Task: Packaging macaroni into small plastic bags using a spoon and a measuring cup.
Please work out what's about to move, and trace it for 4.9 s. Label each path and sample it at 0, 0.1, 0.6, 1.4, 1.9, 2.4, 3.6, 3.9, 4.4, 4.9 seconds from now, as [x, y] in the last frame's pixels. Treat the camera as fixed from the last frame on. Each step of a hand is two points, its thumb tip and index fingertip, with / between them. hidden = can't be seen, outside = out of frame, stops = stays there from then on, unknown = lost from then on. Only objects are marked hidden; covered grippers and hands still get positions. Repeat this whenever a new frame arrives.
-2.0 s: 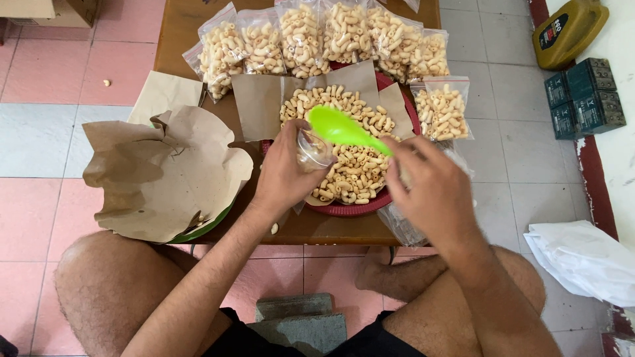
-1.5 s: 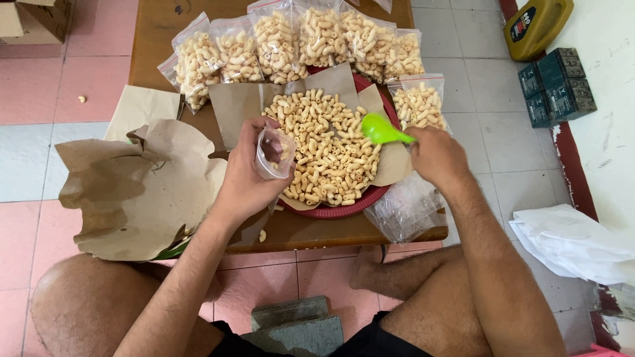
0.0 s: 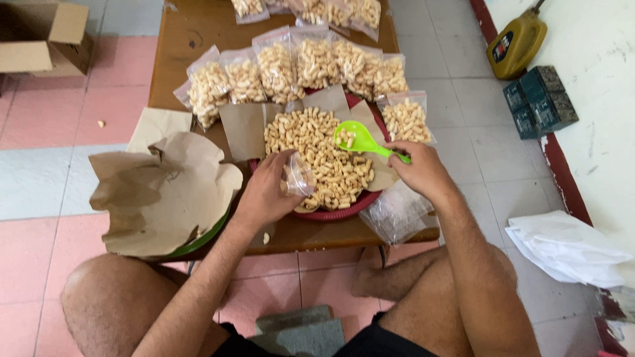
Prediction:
green plastic spoon: [369, 144] [368, 144] [368, 140] [318, 149] [375, 140] [365, 145] [334, 155] [333, 155] [383, 145] [382, 159]
small clear zip bag of macaroni: [297, 177] [297, 177] [288, 160] [294, 156] [274, 161] [291, 172] [298, 166] [298, 166] [264, 162] [277, 159]
left hand: [303, 198]/[294, 152] [303, 196]/[293, 152] [300, 177]/[281, 133] [308, 167]/[289, 127] [297, 171]/[285, 141] [302, 191]/[284, 150] [311, 179]/[294, 140] [311, 180]/[294, 142] [264, 162]/[269, 125] [291, 181]/[276, 138]
right hand: [393, 159]/[383, 150] [391, 162]/[381, 154] [391, 158]/[384, 145] [354, 174]/[340, 157] [396, 156]/[388, 146] [388, 160]/[380, 150] [363, 170]/[348, 156] [363, 171]/[348, 156] [405, 160]/[399, 151] [404, 169]/[396, 164]

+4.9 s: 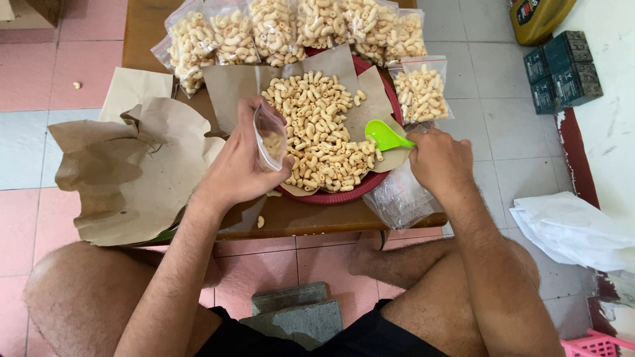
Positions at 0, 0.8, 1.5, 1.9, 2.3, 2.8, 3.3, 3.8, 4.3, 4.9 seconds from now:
green plastic spoon: [391, 138] [360, 133] [392, 102] [386, 126] [370, 138] [359, 130] [395, 94] [354, 122] [366, 112] [337, 128]
small clear zip bag of macaroni: [271, 139] [296, 141] [265, 133] [256, 143] [290, 148] [297, 143] [291, 131] [288, 132] [287, 133] [300, 136]
left hand: [288, 165]/[269, 113] [294, 163]/[286, 108] [268, 116]/[264, 85] [250, 128]/[259, 83] [294, 170]/[298, 117] [303, 166]/[290, 115] [314, 145]/[297, 104] [310, 146]/[293, 105] [303, 153]/[288, 110] [315, 154]/[295, 107]
right hand: [417, 150]/[407, 144] [393, 152]/[379, 138] [420, 129]/[415, 113] [413, 142]/[402, 132] [393, 150]/[381, 140] [391, 153]/[377, 134] [419, 124]/[413, 104] [377, 140]/[365, 129] [397, 140]/[380, 124] [381, 155]/[359, 131]

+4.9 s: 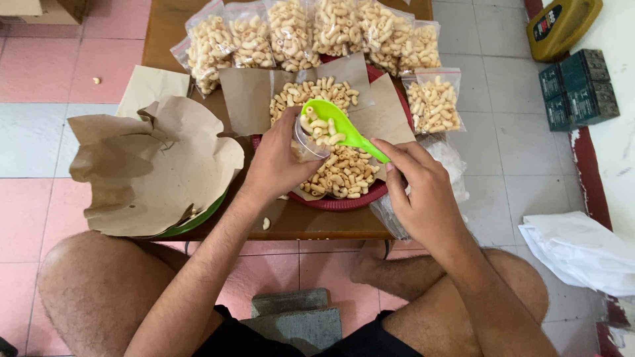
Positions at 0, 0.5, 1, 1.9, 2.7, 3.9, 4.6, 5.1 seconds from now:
green plastic spoon: [348, 134] [357, 133] [386, 113] [359, 167] [375, 159] [356, 190] [357, 192] [348, 191]
small clear zip bag of macaroni: [311, 140] [309, 139] [294, 138] [280, 141] [285, 134] stops
left hand: [325, 158]/[308, 111] [325, 157]/[311, 112] [321, 147]/[310, 105] [300, 159]/[297, 110] [300, 143]/[296, 99] [302, 143]/[300, 105] stops
right hand: [392, 163]/[371, 138] [394, 159]/[374, 136] [423, 145]/[407, 120] [402, 177]/[381, 166] [414, 170]/[396, 164] [392, 198]/[374, 184] [384, 210]/[373, 190] [378, 210]/[362, 189]

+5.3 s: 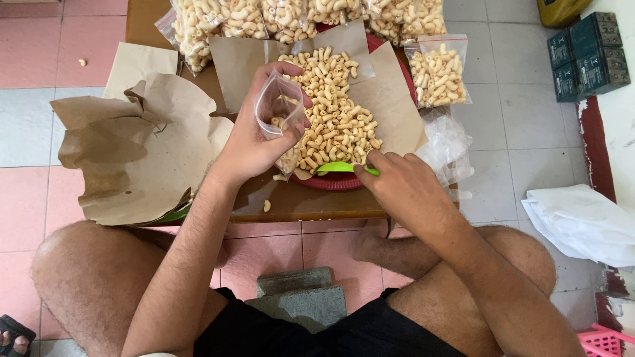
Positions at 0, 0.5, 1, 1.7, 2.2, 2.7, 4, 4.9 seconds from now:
green plastic spoon: [347, 168] [350, 158] [361, 137] [364, 137] [353, 120] [391, 101] [328, 106] [405, 121]
small clear zip bag of macaroni: [282, 112] [280, 112] [279, 111] [275, 104] [272, 105] [265, 104] [297, 110] [290, 109]
left hand: [298, 123]/[299, 77] [300, 121]/[296, 75] [299, 120]/[295, 75] [305, 125]/[294, 68] [302, 120]/[288, 69] [295, 120]/[280, 67] [310, 135]/[292, 86] [313, 128]/[294, 81]
right hand: [379, 187]/[360, 167] [382, 151]/[362, 147] [394, 137]/[375, 130] [409, 144]/[389, 139] [388, 138]/[374, 134] [410, 125]/[396, 113] [370, 150]/[351, 117] [438, 137]/[419, 125]

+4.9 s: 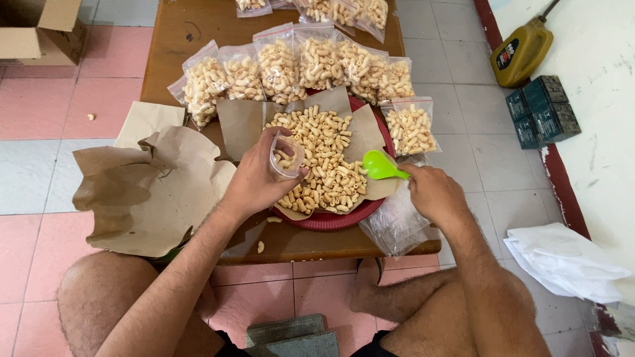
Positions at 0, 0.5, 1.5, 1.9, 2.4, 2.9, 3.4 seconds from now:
green plastic spoon: [386, 168] [372, 174] [324, 159] [326, 154] [362, 139] [384, 170] [371, 167]
small clear zip bag of macaroni: [286, 159] [288, 159] [291, 165] [290, 163] [285, 159] [270, 171] [316, 158]
left hand: [306, 174]/[290, 136] [308, 175]/[292, 137] [308, 180]/[293, 137] [307, 177]/[293, 137] [306, 170]/[292, 130] [264, 162]/[278, 115] [313, 177]/[302, 125]
right hand: [415, 181]/[399, 171] [397, 191]/[379, 179] [363, 187]/[342, 162] [365, 182]/[345, 160] [393, 169]/[376, 146] [414, 187]/[407, 174] [319, 188]/[319, 160]

